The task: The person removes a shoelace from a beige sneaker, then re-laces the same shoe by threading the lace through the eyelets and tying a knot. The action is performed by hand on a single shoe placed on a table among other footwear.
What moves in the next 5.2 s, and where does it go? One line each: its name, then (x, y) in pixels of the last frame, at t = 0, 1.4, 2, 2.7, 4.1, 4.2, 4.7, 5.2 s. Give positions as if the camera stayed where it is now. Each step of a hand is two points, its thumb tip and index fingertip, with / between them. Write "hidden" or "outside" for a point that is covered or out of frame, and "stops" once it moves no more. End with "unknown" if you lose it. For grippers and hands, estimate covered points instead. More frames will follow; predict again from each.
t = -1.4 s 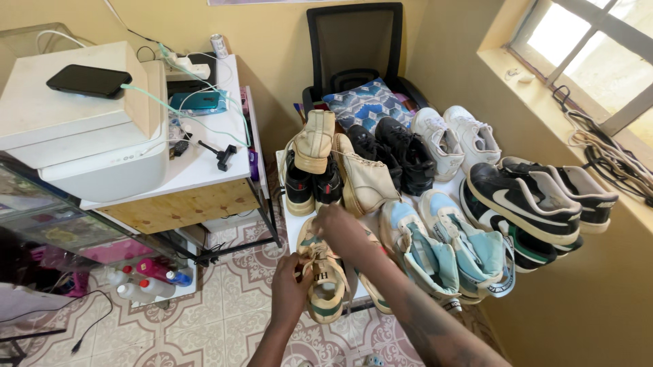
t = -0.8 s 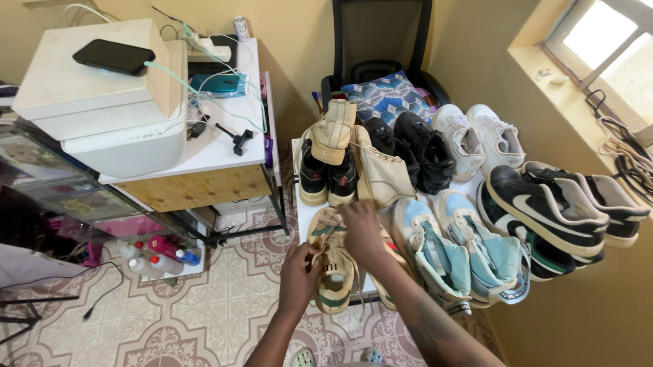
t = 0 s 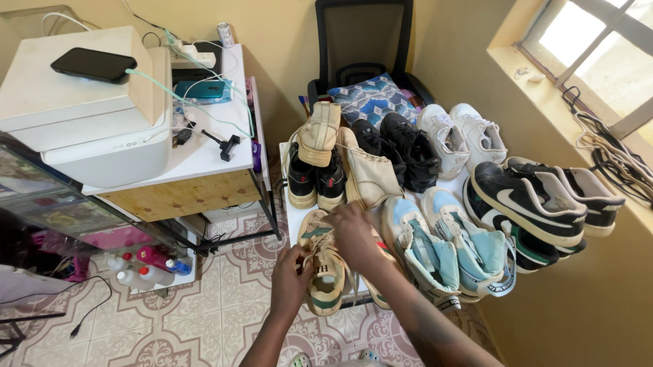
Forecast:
beige shoelace: (322, 243) (340, 240) (327, 246) (312, 260) (322, 250) (323, 246) (323, 255) (321, 259)
left hand: (312, 261)/(307, 255) (313, 261)/(308, 255) (311, 263)/(306, 256) (316, 264)/(309, 256) (313, 263)/(309, 256) (314, 260)/(312, 252) (317, 233)/(322, 231) (324, 241)/(329, 239)
right hand: (346, 235)/(328, 221) (366, 190)/(360, 188) (337, 249)/(337, 237) (341, 237)/(339, 236) (327, 246)/(334, 246) (329, 252)/(339, 247) (336, 267)/(334, 258) (335, 265)/(337, 262)

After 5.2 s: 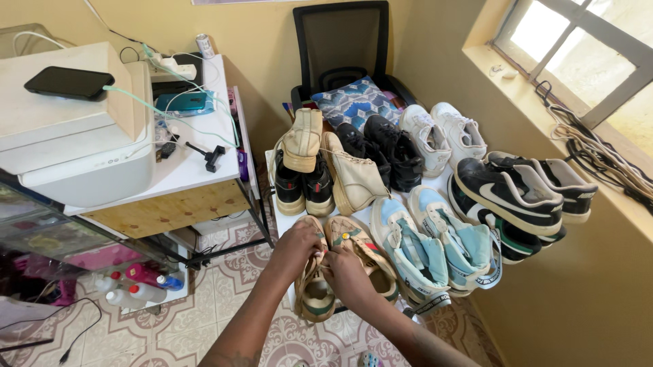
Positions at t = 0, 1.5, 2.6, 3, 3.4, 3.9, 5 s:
beige shoelace: (310, 267) (301, 263) (301, 269) (300, 264) (290, 262) (297, 254) (307, 262)
left hand: (312, 248)/(317, 246) (253, 248)/(231, 245) (297, 272)/(298, 270) (297, 272)/(296, 275) (298, 271)/(296, 273) (294, 273)/(276, 250) (299, 273)/(295, 267)
right hand: (324, 272)/(326, 268) (324, 270)/(326, 261) (307, 256)/(306, 254) (305, 260)/(304, 255) (308, 240)/(309, 249) (311, 266)/(306, 261) (306, 246)/(296, 243)

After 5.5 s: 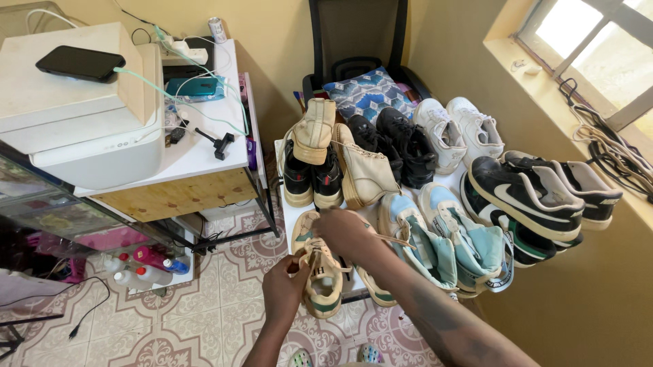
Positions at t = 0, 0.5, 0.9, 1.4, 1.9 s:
beige shoelace: (319, 251) (374, 236) (380, 239) stops
right hand: (329, 236)/(326, 238) (316, 244)/(318, 239) (322, 242)/(310, 229) (335, 225)/(330, 220) (332, 223)/(323, 223)

